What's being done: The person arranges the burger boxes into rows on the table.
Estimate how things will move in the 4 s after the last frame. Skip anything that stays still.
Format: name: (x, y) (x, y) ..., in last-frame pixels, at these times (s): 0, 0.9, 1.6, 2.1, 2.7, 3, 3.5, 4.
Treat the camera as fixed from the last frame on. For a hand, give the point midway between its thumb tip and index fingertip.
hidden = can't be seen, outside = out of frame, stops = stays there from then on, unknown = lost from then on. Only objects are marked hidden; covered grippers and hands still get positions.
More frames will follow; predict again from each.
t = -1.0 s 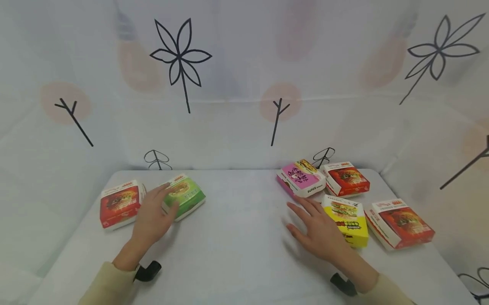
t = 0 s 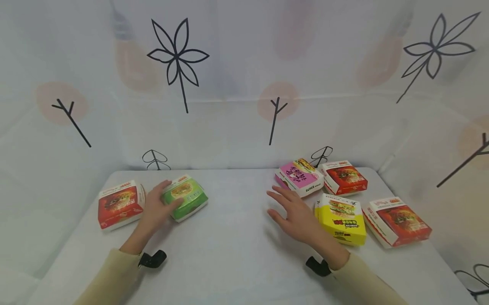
green burger box: (184, 197) (201, 198) (220, 194) (228, 194) (229, 188) stops
left hand: (182, 190) (201, 192) (222, 189) (232, 188) (231, 181) (228, 176) stops
right hand: (274, 203) (259, 200) (245, 184) (243, 179) (245, 176) (245, 173) (246, 172) (248, 176)

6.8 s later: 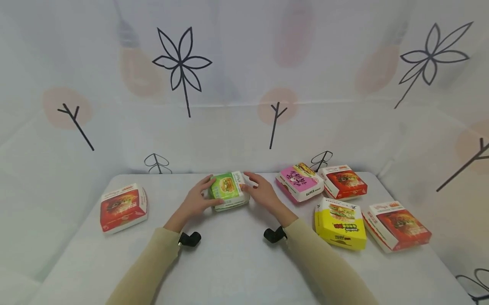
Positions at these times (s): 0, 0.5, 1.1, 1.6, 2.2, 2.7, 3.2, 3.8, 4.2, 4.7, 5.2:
right hand: (249, 180) (243, 181) (245, 185) (244, 187) (245, 190) (244, 191) (245, 192) (247, 189) (245, 190) stops

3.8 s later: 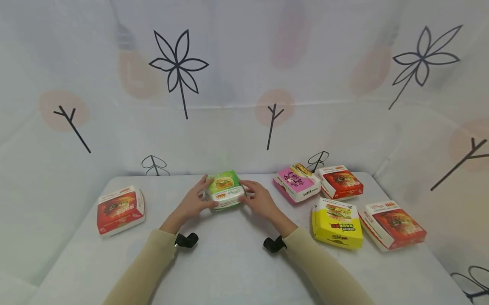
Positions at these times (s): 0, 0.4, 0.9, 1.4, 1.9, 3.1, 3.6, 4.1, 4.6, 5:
red burger box: (121, 210) (121, 210) (121, 210) (121, 210) (121, 210) (121, 210) (121, 210) (122, 211) (130, 214) (151, 219)
left hand: (222, 192) (223, 193) (222, 191) (219, 190) (218, 191) (176, 194) (118, 196) (108, 203) (121, 208) (145, 213)

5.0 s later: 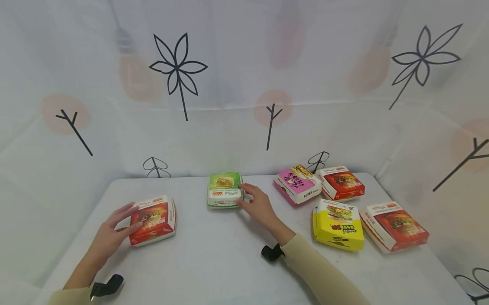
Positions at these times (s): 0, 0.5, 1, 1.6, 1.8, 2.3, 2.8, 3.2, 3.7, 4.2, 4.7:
red burger box: (152, 220) (174, 223) (192, 226) (212, 227) (215, 227) (221, 227) stops
left hand: (146, 215) (168, 218) (188, 221) (209, 221) (211, 221) (218, 220) (222, 220) (222, 220) (222, 226) (217, 228) (216, 227)
right hand: (244, 193) (245, 195) (244, 199) (243, 205) (244, 207) (244, 208) (243, 211) (244, 211) (244, 214) (246, 219) (248, 224)

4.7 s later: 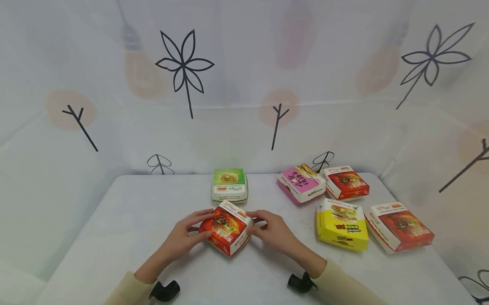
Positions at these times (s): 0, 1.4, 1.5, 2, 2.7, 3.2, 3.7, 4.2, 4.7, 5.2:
right hand: (252, 222) (250, 213) (249, 212) (244, 211) (243, 213) (244, 216) (243, 220) (245, 218) (248, 218) (244, 221)

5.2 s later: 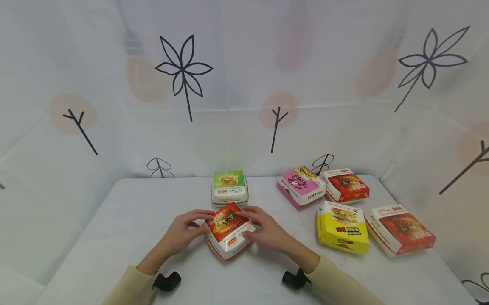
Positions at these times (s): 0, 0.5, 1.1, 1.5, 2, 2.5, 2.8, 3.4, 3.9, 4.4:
right hand: (244, 224) (243, 226) (241, 225) (246, 222) (246, 222) (247, 223) (249, 223) (267, 205) (302, 176) (320, 172)

